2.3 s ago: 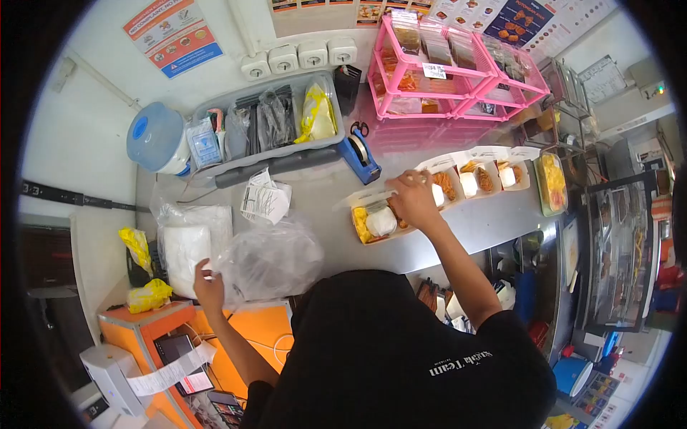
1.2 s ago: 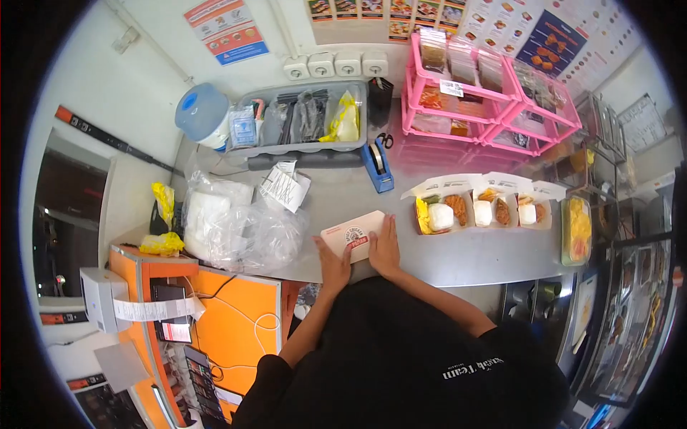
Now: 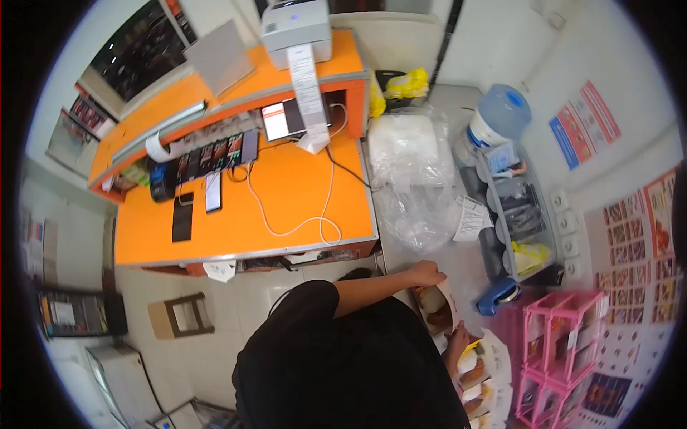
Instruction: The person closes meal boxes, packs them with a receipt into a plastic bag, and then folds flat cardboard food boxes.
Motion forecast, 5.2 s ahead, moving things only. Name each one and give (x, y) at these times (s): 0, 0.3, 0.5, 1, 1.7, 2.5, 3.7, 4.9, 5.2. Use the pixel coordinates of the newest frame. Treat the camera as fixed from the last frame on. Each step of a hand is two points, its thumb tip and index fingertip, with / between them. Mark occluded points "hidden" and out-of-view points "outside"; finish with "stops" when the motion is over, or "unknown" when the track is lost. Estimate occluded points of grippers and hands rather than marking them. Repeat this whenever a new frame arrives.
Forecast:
pink cardboard meal box: (438, 309) (439, 305) (441, 305) (432, 306) (427, 304) (432, 305) (471, 276) stops
pink cardboard meal box: (474, 363) (474, 363) (474, 363) (474, 363) (474, 363) (474, 363) (476, 364) (453, 337) (452, 336)
left hand: (445, 276)/(433, 279) (443, 275)/(432, 274) (440, 278)/(432, 278) (436, 277)/(430, 277) (440, 280)/(437, 274) (421, 312)/(447, 311) (466, 366)/(479, 363) (458, 317)/(454, 305) (457, 311)/(447, 310)
right hand: (464, 321)/(454, 324) (462, 320)/(453, 322) (457, 323)/(456, 320) (450, 327)/(458, 322) (452, 327)/(465, 321) (433, 329)/(442, 314) (472, 367)/(483, 376) (476, 358)/(479, 359) (475, 356)/(471, 354)

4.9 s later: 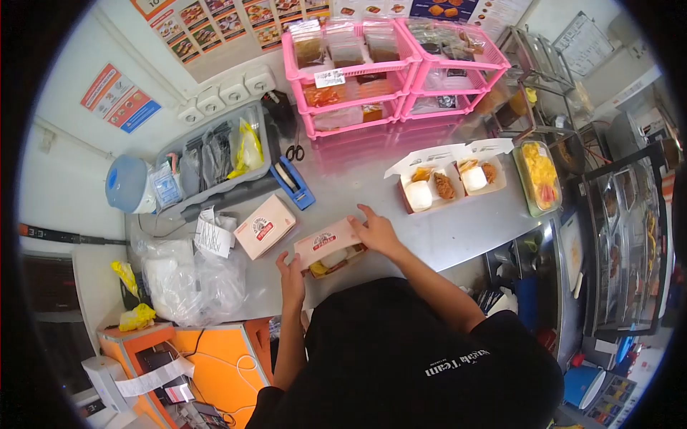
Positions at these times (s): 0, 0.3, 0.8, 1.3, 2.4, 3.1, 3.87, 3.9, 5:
pink cardboard meal box: (330, 248) (330, 247) (331, 249) (334, 248) (334, 244) (297, 261) stops
pink cardboard meal box: (428, 186) (428, 186) (428, 186) (428, 186) (428, 186) (420, 191) (382, 218) stops
left hand: (297, 255)/(290, 252) (294, 252)/(299, 256) (301, 259)/(302, 258) (340, 267)/(321, 239) (340, 269)/(329, 240) (308, 283)/(300, 262) (375, 229)/(356, 222) (376, 229)/(355, 222) (351, 207)/(351, 218)
right hand: (353, 220)/(363, 206) (351, 221)/(354, 220) (356, 229)/(353, 219) (352, 264)/(335, 248) (355, 258)/(336, 251) (434, 176)/(440, 172) (403, 212)/(415, 194) (406, 211)/(418, 194) (415, 209)/(415, 209)

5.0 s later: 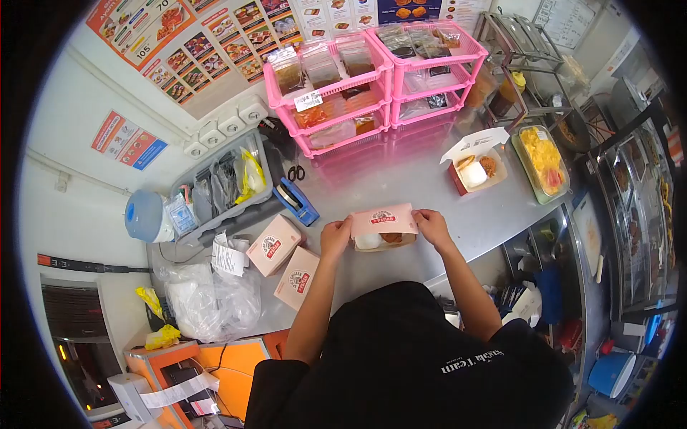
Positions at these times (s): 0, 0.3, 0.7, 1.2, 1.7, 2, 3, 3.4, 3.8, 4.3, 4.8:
pink cardboard meal box: (383, 226) (382, 229) (384, 230) (384, 226) (372, 205) (356, 175) stops
pink cardboard meal box: (477, 168) (477, 168) (477, 168) (477, 168) (482, 165) (440, 196) (401, 229) stops
left hand: (349, 218)/(352, 229) (352, 224)/(350, 225) (381, 247)/(372, 210) (379, 249)/(385, 221) (375, 228)/(378, 204) (387, 195)/(383, 170) (392, 244)/(367, 220) (370, 217)/(367, 222) (372, 222)/(369, 231) (372, 226)/(374, 232) (373, 214)/(371, 224)
right hand: (413, 213)/(414, 213) (412, 221)/(412, 213) (399, 247)/(388, 222) (402, 242)/(388, 228) (459, 189)/(464, 173) (427, 230)/(426, 214) (427, 216)/(441, 207) (435, 202)/(439, 205) (433, 209)/(431, 214) (432, 215)/(430, 212) (433, 216)/(432, 212)

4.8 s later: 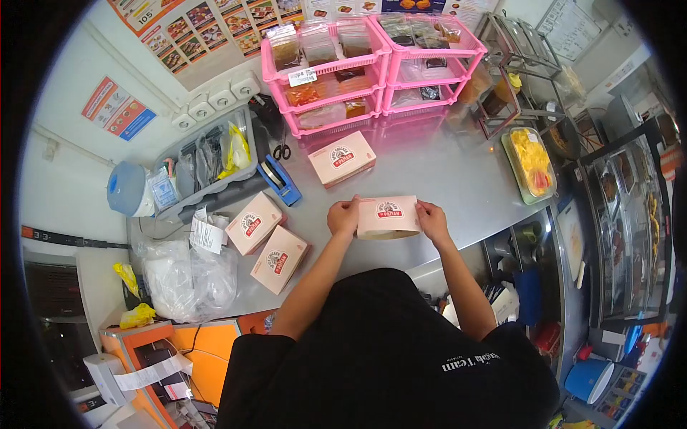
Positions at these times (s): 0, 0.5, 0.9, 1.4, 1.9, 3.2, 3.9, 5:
pink cardboard meal box: (254, 223) (254, 223) (254, 223) (254, 223) (254, 223) (251, 224) (257, 222) (266, 232)
pink cardboard meal box: (280, 260) (280, 260) (280, 260) (280, 260) (280, 260) (280, 260) (282, 268) (295, 263)
pink cardboard meal box: (388, 216) (386, 218) (387, 217) (389, 216) (388, 217) (362, 183) stops
long white label strip: (153, 373) (153, 373) (153, 373) (153, 373) (153, 373) (153, 373) (153, 373) (142, 359)
left hand: (357, 197)/(354, 208) (359, 203)/(347, 199) (381, 241)/(384, 209) (380, 239)/(386, 213) (376, 247)/(381, 214) (260, 248)/(232, 230) (255, 247)/(246, 227) (136, 381)/(138, 387)
right hand: (418, 204)/(416, 200) (409, 215)/(410, 195) (401, 240)/(387, 218) (403, 233)/(387, 219) (397, 240)/(385, 216) (351, 211)/(327, 190) (287, 285)/(275, 255) (143, 348)/(124, 342)

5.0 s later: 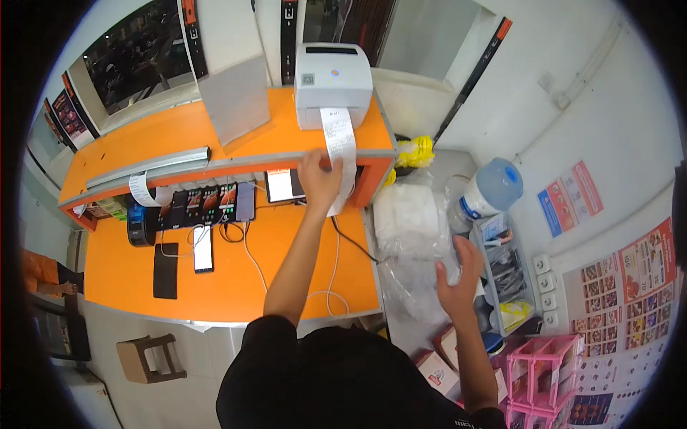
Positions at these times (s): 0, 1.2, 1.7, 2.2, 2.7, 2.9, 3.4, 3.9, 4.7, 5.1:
long white label strip: (340, 156) (328, 162) (323, 172) (323, 172) (323, 172) (323, 172) (323, 172) (323, 172) (336, 161) (325, 164)
small white sticker label: hidden (431, 223) (474, 381) (473, 422) (471, 417) (471, 417) (474, 415) hidden hidden hidden
left hand: (341, 159)/(327, 152) (348, 214)/(340, 204) (472, 387)/(472, 379) (471, 416)/(484, 414) (468, 414)/(478, 413) (468, 413)/(475, 413) (469, 414)/(474, 414) (470, 417)/(471, 416) (331, 147)/(328, 141) (324, 148)/(325, 144)
right hand: (441, 264)/(458, 240) (422, 208)/(427, 204) (475, 387)/(475, 387) (473, 426)/(467, 427) (471, 419)/(465, 420) (471, 420)/(465, 422) (474, 420)/(476, 419) (470, 418)/(474, 417) (400, 194)/(408, 184) (325, 146)/(330, 141)

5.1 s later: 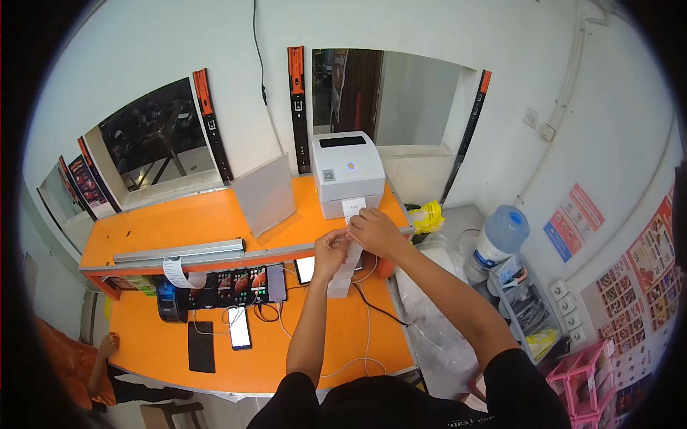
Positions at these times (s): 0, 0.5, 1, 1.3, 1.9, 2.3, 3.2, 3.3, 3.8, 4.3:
pink cardboard meal box: (535, 411) (535, 411) (535, 411) (535, 411) (543, 410) (543, 411) (546, 410) (549, 409) (552, 408) (546, 403)
small white sticker label: hidden (427, 211) (518, 394) (546, 421) (539, 426) (536, 421) (535, 420) (537, 420) hidden hidden
left hand: (350, 236)/(350, 231) (354, 247)/(347, 240) (514, 386)/(510, 386) (540, 416)/(549, 407) (536, 420)/(541, 415) (533, 419)/(542, 412) (529, 417)/(535, 415) stops
right hand: (353, 235)/(356, 230) (426, 222)/(430, 220) (522, 395)/(531, 390) (545, 426)/(543, 426) (541, 428)/outside (536, 423)/(533, 425) (539, 423)/(540, 425) (542, 419)/(542, 420) (536, 424)/(537, 422) (530, 421)/(535, 418)

